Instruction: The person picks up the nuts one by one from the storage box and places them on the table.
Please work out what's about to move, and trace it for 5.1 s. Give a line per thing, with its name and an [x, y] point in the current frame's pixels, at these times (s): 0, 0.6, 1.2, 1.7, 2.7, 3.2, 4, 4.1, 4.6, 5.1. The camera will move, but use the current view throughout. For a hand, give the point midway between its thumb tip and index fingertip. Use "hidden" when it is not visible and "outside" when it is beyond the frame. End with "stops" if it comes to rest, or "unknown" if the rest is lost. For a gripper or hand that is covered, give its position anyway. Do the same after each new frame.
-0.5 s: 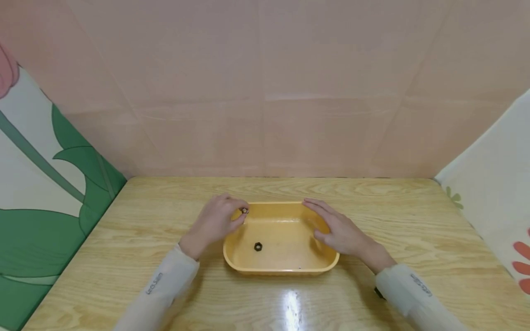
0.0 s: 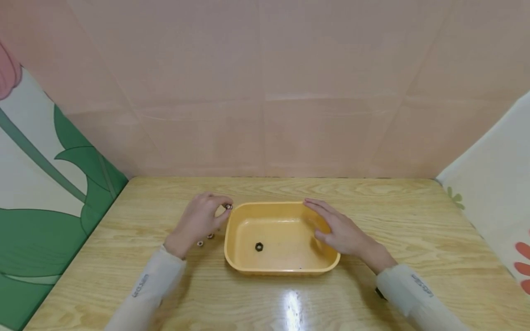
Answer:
silver hex nut: [229, 207] [218, 212] [211, 216] [210, 220] hidden hidden hidden hidden hidden [211, 223]
left hand: [242, 208] [229, 213] [224, 219] [223, 225] [227, 213] [237, 208] [253, 217] [255, 219] [262, 224] [267, 234]

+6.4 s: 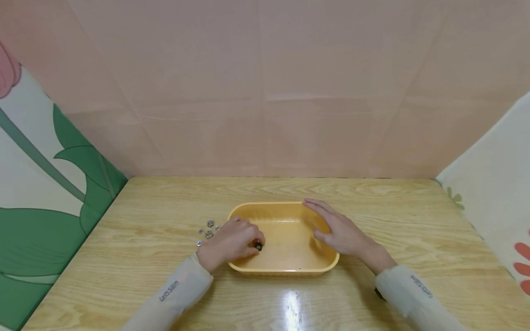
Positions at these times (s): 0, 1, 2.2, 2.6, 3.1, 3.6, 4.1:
black hex nut: [258, 246] [253, 231] [227, 217] [222, 217] [218, 221] [217, 232] hidden
left hand: [271, 252] [265, 235] [240, 219] [236, 219] [232, 222] [229, 234] unknown

